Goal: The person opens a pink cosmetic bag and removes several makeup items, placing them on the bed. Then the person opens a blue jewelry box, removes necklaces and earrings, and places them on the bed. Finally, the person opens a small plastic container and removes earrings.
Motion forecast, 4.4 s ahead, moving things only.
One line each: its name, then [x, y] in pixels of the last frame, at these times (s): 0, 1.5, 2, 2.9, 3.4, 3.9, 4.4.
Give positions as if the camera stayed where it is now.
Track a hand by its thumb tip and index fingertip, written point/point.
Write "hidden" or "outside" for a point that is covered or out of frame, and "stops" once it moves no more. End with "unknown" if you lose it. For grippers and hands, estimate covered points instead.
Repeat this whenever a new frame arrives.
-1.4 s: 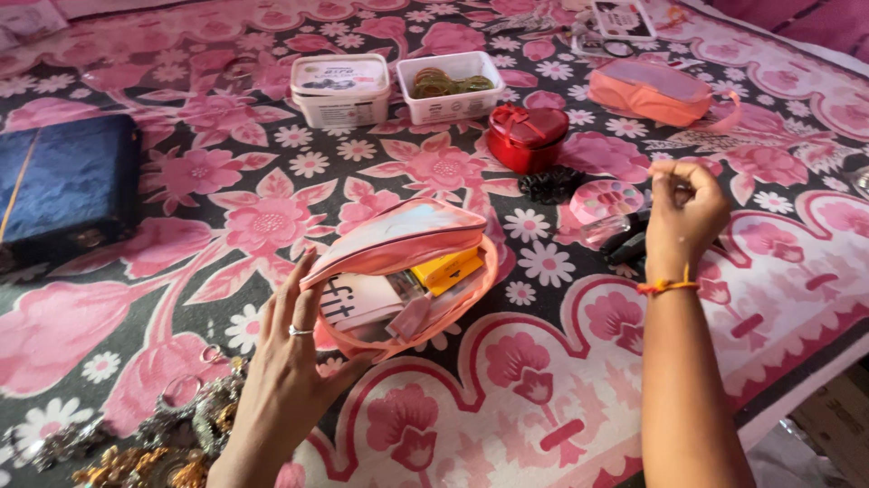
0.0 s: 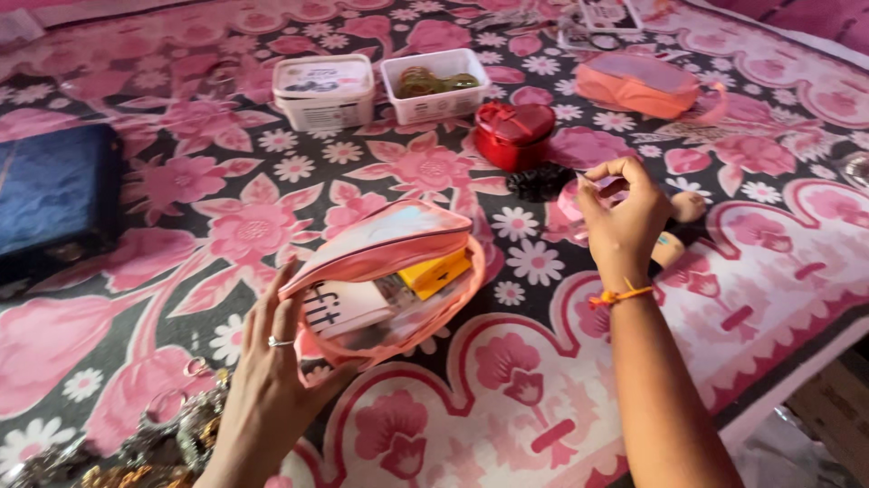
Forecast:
pink zippered cosmetic bag: [386, 285] [401, 273] [402, 274] [383, 283] [386, 282] [404, 272] [407, 267]
small bunch of silver pins: hidden hidden hidden [593, 174] [558, 201] [560, 208] [560, 208]
left hand: [360, 365]/[305, 273] [379, 363]/[326, 272] [376, 368]/[323, 270] [358, 371]/[308, 271] [366, 367]/[302, 268] [381, 360]/[322, 268] [386, 363]/[336, 276]
right hand: [582, 179]/[595, 177] [400, 304]/[380, 279] [376, 294]/[358, 269] [644, 131]/[589, 162] [593, 157]/[572, 186] [409, 312]/[413, 289] [363, 340]/[345, 278]

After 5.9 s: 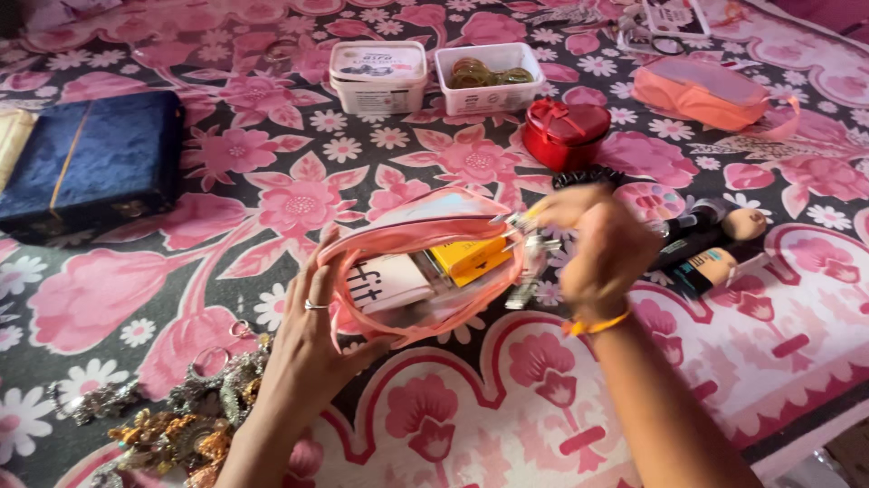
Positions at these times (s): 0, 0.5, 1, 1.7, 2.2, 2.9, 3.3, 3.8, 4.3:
teal hand mirror: hidden hidden hidden hidden hidden [748, 182] [816, 239] [838, 239] [846, 243]
safety pin bunch with yellow tag: [527, 247] [646, 200] [639, 224] [628, 261] stops
left hand: [392, 344]/[348, 244] [386, 339]/[338, 243] [389, 339]/[342, 243] [397, 343]/[352, 242] [398, 343]/[346, 242] [387, 340]/[345, 249] [385, 339]/[339, 251] stops
right hand: [595, 214]/[547, 220] [688, 133]/[642, 191] [580, 273]/[606, 308] [431, 270]/[436, 264] [440, 272]/[439, 259] [844, 178]/[758, 179] outside outside outside

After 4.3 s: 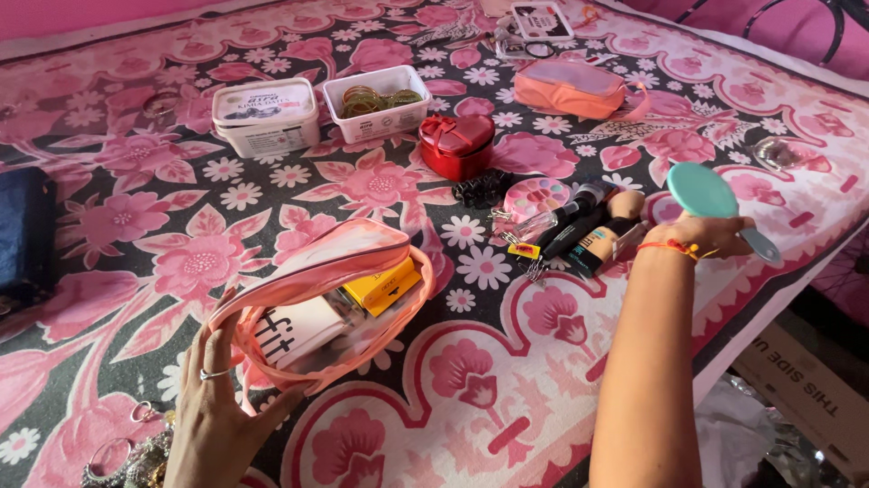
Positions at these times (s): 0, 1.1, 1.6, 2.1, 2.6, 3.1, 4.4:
pink zippered cosmetic bag: [323, 306] [324, 308] [326, 302] [348, 298] [321, 310] [336, 309] [337, 309]
teal hand mirror: [714, 203] [661, 209] [672, 223] stops
white 'fit' compact box: [295, 332] [295, 332] [295, 332] [301, 331] [387, 302] [517, 161] [567, 176]
left hand: [300, 390]/[229, 311] [300, 392]/[234, 305] [306, 386]/[232, 301] [329, 395]/[259, 304] [318, 400]/[243, 307] [317, 400]/[247, 309] [328, 397]/[247, 314]
right hand: [750, 225]/[744, 223] [711, 194]/[775, 239] [437, 196]/[438, 156] [353, 350]/[312, 322] [404, 267]/[400, 263] [533, 147]/[540, 134] [364, 338]/[344, 332]

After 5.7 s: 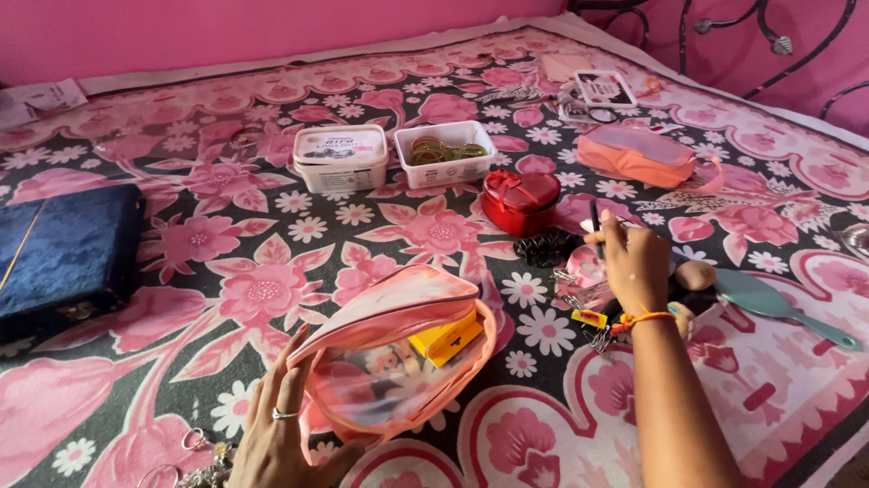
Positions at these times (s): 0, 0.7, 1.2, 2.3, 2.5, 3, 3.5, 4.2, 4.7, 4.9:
pink zippered cosmetic bag: [396, 350] [399, 349] [398, 345] [384, 336] [380, 337] [370, 333] [667, 129] [650, 136] stops
yellow carton: [447, 338] [434, 348] [434, 342] [562, 222] stops
black eyeliner pencil: [596, 228] [574, 241] [574, 241] hidden hidden hidden hidden hidden hidden hidden
left hand: [364, 446]/[312, 338] [376, 438]/[317, 335] [381, 437]/[328, 343] [355, 429]/[290, 335] [352, 425]/[289, 337] [342, 418]/[282, 336] [327, 402]/[292, 338] [316, 372]/[274, 323] [235, 353]/[175, 314] [156, 356]/[83, 333]
right hand: [604, 212]/[593, 238] [435, 365]/[438, 351] [429, 360]/[432, 324] [547, 250]/[544, 210] [475, 282]/[481, 211] [447, 339]/[412, 298] [678, 209]/[738, 178] [402, 342]/[393, 294] [215, 338]/[207, 285] [124, 314]/[82, 272]

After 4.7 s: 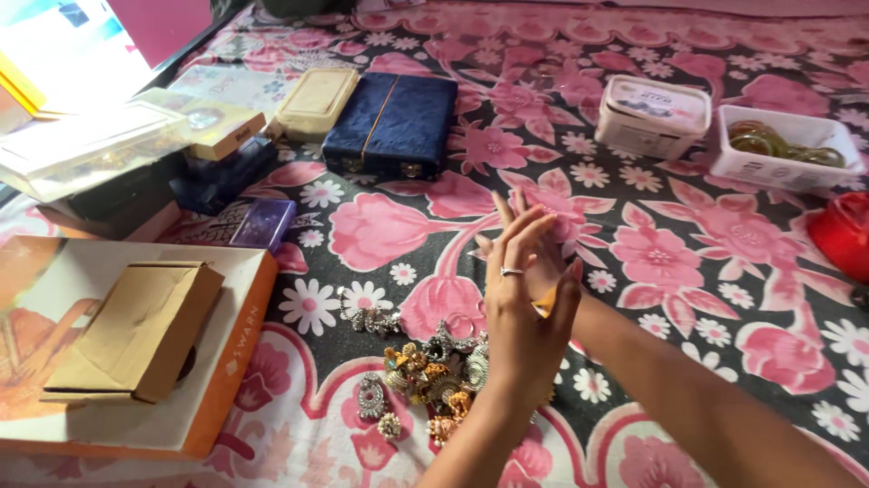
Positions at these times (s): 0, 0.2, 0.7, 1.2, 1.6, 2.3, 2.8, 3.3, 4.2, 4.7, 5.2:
blue velvet jewelry box: [391, 123] [391, 123] [391, 123] [396, 133] [404, 137] [465, 174] [562, 232] [632, 281] [625, 273] [631, 275] [644, 280]
left hand: [573, 274]/[548, 219] [520, 247]/[483, 205] [489, 238]/[451, 200] [370, 212]/[340, 184] [343, 225]/[317, 209] [377, 241]/[336, 221] [404, 224]/[342, 199] [619, 387]/[639, 309] [593, 363]/[640, 323] [595, 373]/[629, 322] [593, 367]/[625, 339]
right hand: [485, 247]/[498, 200] [428, 198]/[421, 154] [398, 162]/[382, 132] [422, 162]/[421, 140] [421, 165]/[429, 145] [504, 198]/[503, 177] [633, 276]/[621, 244] [710, 359]/[691, 312] [681, 367]/[694, 314] [723, 337]/[721, 315] [756, 329]/[744, 310]

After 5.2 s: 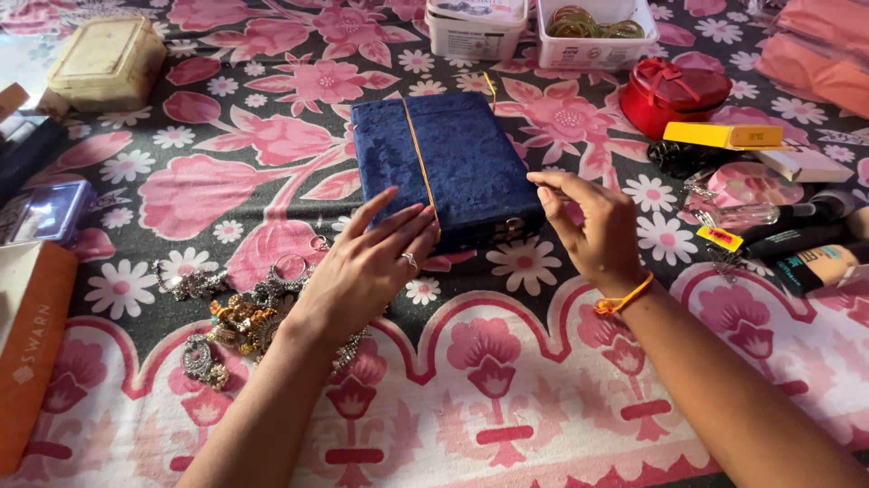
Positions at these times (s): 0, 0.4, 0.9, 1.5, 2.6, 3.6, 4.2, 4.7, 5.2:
blue velvet jewelry box: [444, 168] [446, 165] [449, 163] [447, 159] [445, 160] [451, 184] [469, 194] [468, 172] [470, 154]
left hand: [412, 261]/[435, 227] [419, 262]/[437, 226] [417, 262]/[440, 223] [411, 242]/[436, 198] [420, 252]/[437, 195] [405, 199]/[390, 199] [357, 217]/[400, 192] [350, 211]/[410, 186] [344, 217]/[406, 185]
right hand: [541, 189]/[535, 176] [525, 206]/[531, 165] [525, 207]/[530, 163] [526, 200]/[533, 150] [460, 256]/[460, 205] [467, 234]/[430, 241] [433, 217]/[417, 243] [439, 218]/[422, 240] [438, 206]/[427, 240]

